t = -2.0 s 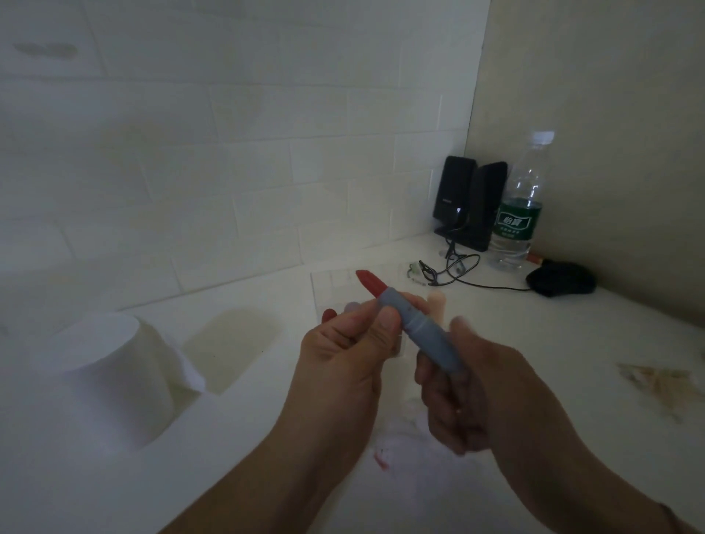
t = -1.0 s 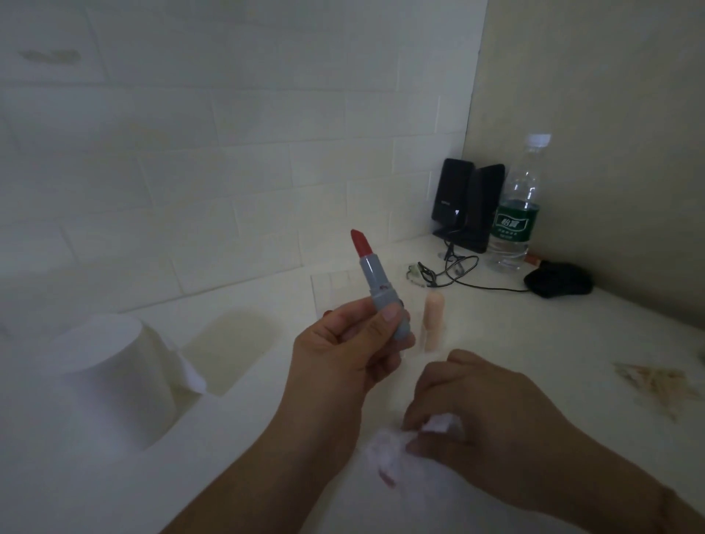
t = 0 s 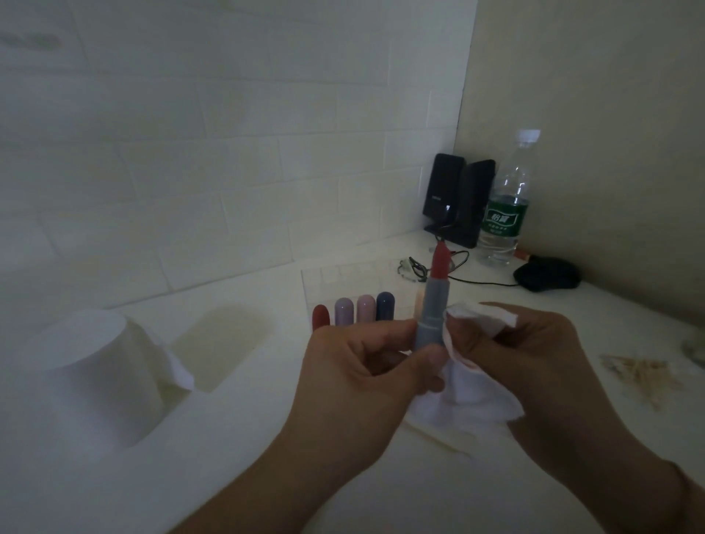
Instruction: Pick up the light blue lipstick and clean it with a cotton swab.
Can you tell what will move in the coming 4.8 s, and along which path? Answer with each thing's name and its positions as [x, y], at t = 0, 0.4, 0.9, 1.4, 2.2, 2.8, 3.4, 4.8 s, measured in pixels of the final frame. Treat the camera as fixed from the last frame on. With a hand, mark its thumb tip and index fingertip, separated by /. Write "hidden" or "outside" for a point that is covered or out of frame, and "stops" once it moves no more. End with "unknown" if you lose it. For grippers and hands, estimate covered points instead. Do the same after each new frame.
light blue lipstick with red tip: [433, 310] [436, 294] [432, 319] [452, 305] [451, 307] stops
white stained tissue: [468, 374] [468, 352] [443, 358] [478, 341] [473, 346] [474, 342] [468, 356] [483, 339]
left hand: [451, 356]/[464, 332] [448, 339]/[452, 313] [437, 341]/[416, 341] [437, 338]/[482, 364] [444, 348]/[442, 337] [433, 341]/[468, 358] [446, 327]/[442, 340] [427, 333]/[459, 349]
right hand: [460, 338]/[447, 338] [464, 323]/[448, 321] [413, 323]/[422, 328] [441, 315]/[429, 331] [447, 316]/[428, 336] [428, 309]/[430, 320] [445, 312]/[450, 342] [449, 315]/[432, 317]

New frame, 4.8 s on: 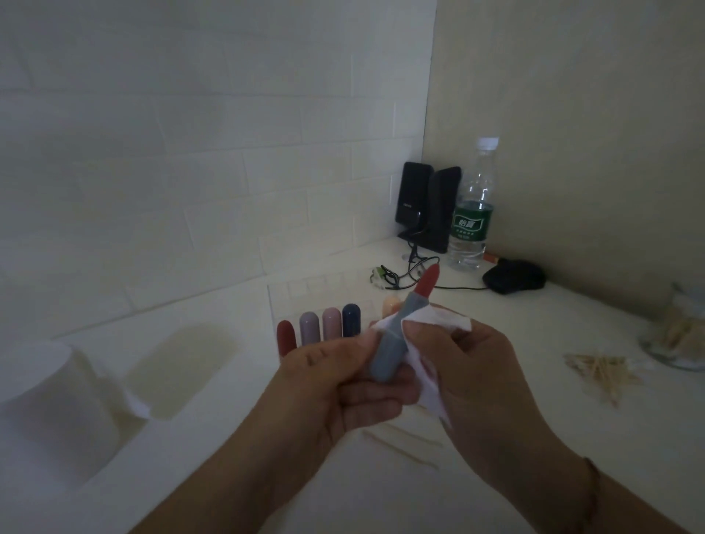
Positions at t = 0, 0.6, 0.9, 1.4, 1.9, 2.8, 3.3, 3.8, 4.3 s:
light blue lipstick with red tip: [403, 324] [381, 330] [342, 300] [377, 324] [380, 321] [341, 312] [373, 320] [386, 326] [384, 329]
white stained tissue: [424, 355] [404, 375] [406, 416] [430, 426] stops
wooden cotton swab: hidden hidden hidden hidden hidden [608, 314] [416, 328] [426, 325] [435, 317]
left hand: [381, 347]/[415, 361] [390, 369]/[379, 352] [357, 331]/[364, 325] [381, 357]/[383, 344] [381, 357]/[384, 345] [335, 335]/[362, 321] [382, 349]/[411, 340] [375, 350]/[418, 350] [383, 356]/[416, 351]
right hand: [402, 328]/[385, 330] [381, 337]/[378, 326] [383, 354]/[377, 348] [579, 337]/[605, 352] [571, 339]/[597, 345] [605, 305]/[583, 311] [401, 325]/[403, 337] [407, 320]/[418, 338] [422, 314]/[433, 330]

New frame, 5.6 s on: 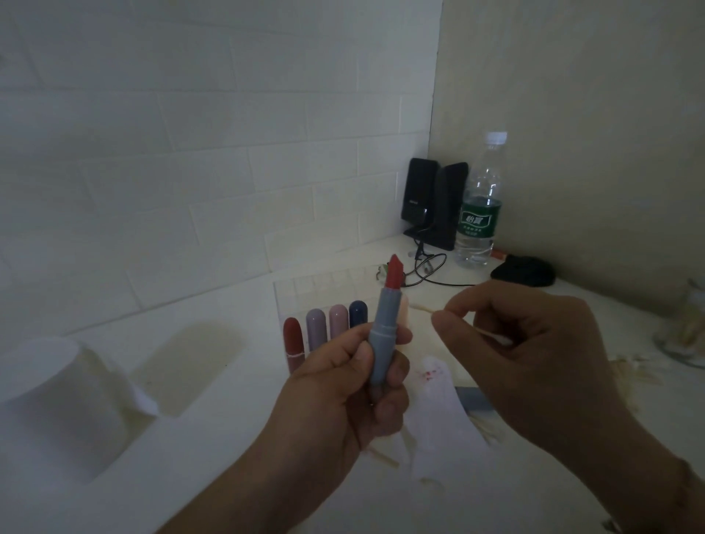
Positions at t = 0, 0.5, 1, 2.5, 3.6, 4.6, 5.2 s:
light blue lipstick with red tip: [384, 323] [395, 327] [399, 329] [387, 327] [369, 330] [383, 341] [366, 347]
wooden cotton swab: [446, 315] [444, 313] [448, 318] [429, 327] [462, 321] [418, 356] [420, 352]
left hand: [378, 350]/[423, 346] [387, 357]/[422, 343] [404, 352]/[423, 341] [392, 341]/[402, 342] [373, 337]/[390, 360] [398, 341]/[378, 394] [398, 388]/[353, 407]
right hand: [434, 314]/[442, 326] [432, 317]/[433, 321] [436, 316]/[435, 321] [417, 328]/[417, 335] [433, 318]/[449, 338] [405, 355]/[412, 365] [405, 357]/[412, 368]

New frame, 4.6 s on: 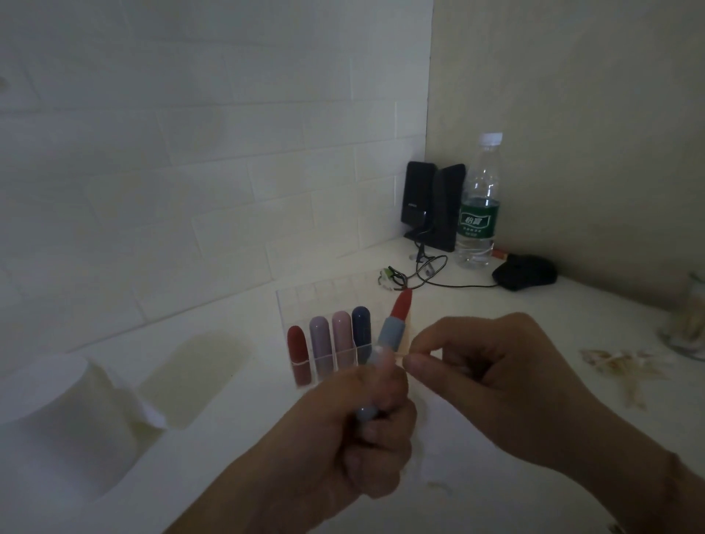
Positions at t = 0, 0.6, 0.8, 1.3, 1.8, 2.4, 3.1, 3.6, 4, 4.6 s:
light blue lipstick with red tip: [384, 348] [368, 354] [370, 358] [369, 364] [376, 365] [375, 364] [358, 331] [329, 332] [337, 326] [373, 317]
wooden cotton swab: [421, 361] [422, 357] [425, 351] [419, 362] [426, 349] [427, 359] [431, 350] [430, 335] [432, 333] [434, 327]
left hand: [399, 347]/[382, 400] [401, 394]/[358, 414] [394, 400]/[360, 418] [394, 410]/[368, 428] [398, 428]/[362, 428] [403, 427]/[365, 429] [403, 358]/[379, 378] [390, 329]/[371, 373] [384, 370]/[367, 360] [407, 351]/[416, 360]
right hand: [408, 360]/[415, 370] [408, 362]/[415, 372] [405, 359]/[415, 367] [401, 369]/[409, 379] [407, 354]/[410, 359] [401, 365]/[412, 373] [412, 356]/[423, 366] [422, 340]/[415, 344] [423, 335]/[414, 333] [413, 328]/[416, 324]

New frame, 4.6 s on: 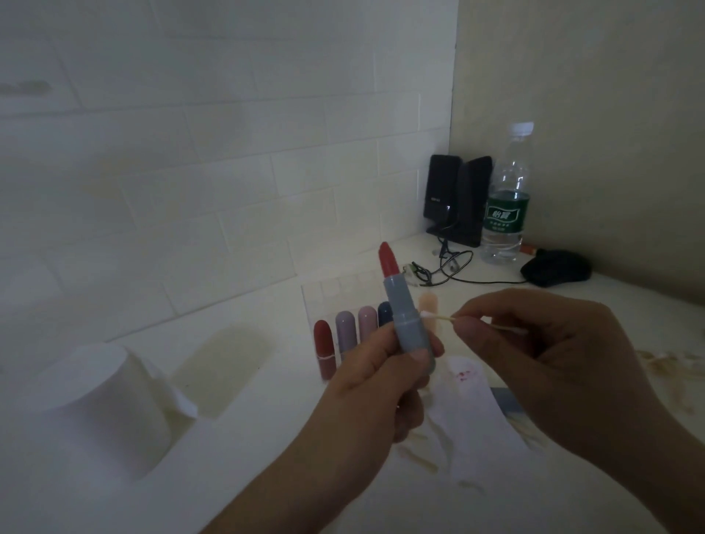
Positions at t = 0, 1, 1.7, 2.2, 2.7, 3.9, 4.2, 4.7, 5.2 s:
light blue lipstick with red tip: [404, 312] [403, 341] [411, 355] [385, 324] [372, 332] [360, 322] [322, 318] [313, 320] [315, 314]
light blue lipstick cap: [507, 400] [507, 400] [507, 400] [507, 400] [507, 400] [430, 335] [386, 333] [373, 354] [380, 359]
wooden cotton swab: [469, 323] [461, 349] [460, 359] [532, 325] [521, 329] [555, 304] [518, 298] [436, 357] [434, 378]
left hand: [440, 347]/[450, 356] [437, 368]/[432, 394] [433, 378]/[421, 410] [422, 366]/[421, 374] [431, 371]/[401, 375] [428, 342]/[452, 324] [390, 308]/[374, 304] [367, 307]/[384, 338] [380, 316]/[385, 338]
right hand: [447, 323]/[450, 319] [456, 351]/[443, 352] [451, 361]/[440, 364] [503, 330]/[510, 340] [508, 323]/[521, 354] [421, 374]/[482, 341] [500, 287]/[512, 347] [439, 365]/[419, 363] [430, 390]/[428, 400]

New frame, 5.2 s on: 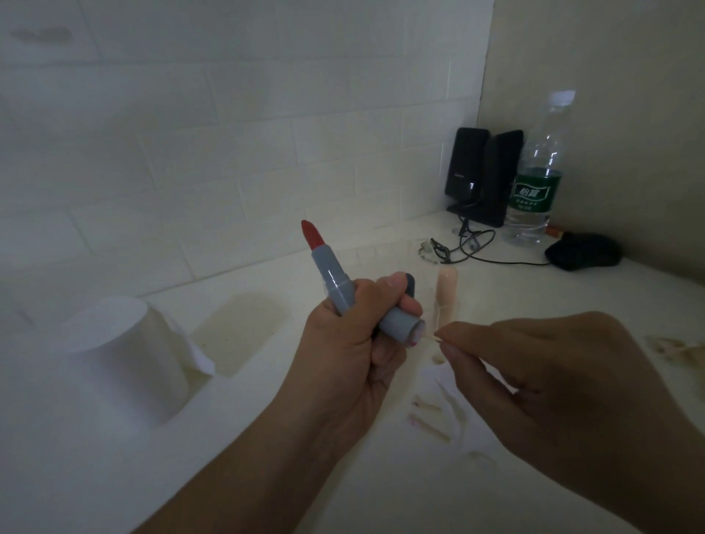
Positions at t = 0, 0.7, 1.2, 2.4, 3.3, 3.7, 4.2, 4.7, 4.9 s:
light blue lipstick with red tip: [335, 276] [346, 282] [351, 276] [333, 263] [339, 264] [345, 264] [347, 267] [339, 266] [339, 265]
light blue lipstick cap: [400, 325] [410, 330] [421, 325] [410, 313] [414, 319] [424, 321] [426, 322] [420, 316] [418, 315]
wooden cotton swab: [454, 347] [457, 366] [467, 344] [503, 333] [484, 349] [481, 348] [483, 347] [464, 369] [501, 332]
left hand: [403, 281]/[406, 305] [403, 285]/[407, 294] [408, 286]/[418, 294] [403, 268]/[384, 295] [408, 276]/[392, 300] [409, 294]/[396, 307] [406, 297]/[399, 307] [399, 294]/[391, 304] [398, 292]/[389, 302]
right hand: [450, 358]/[446, 369] [442, 367]/[458, 406] [452, 340]/[443, 364] [479, 336]/[477, 367] [466, 346]/[464, 378] [462, 344]/[463, 376] [461, 348]/[477, 379] [448, 358]/[476, 405] [482, 330]/[493, 374]

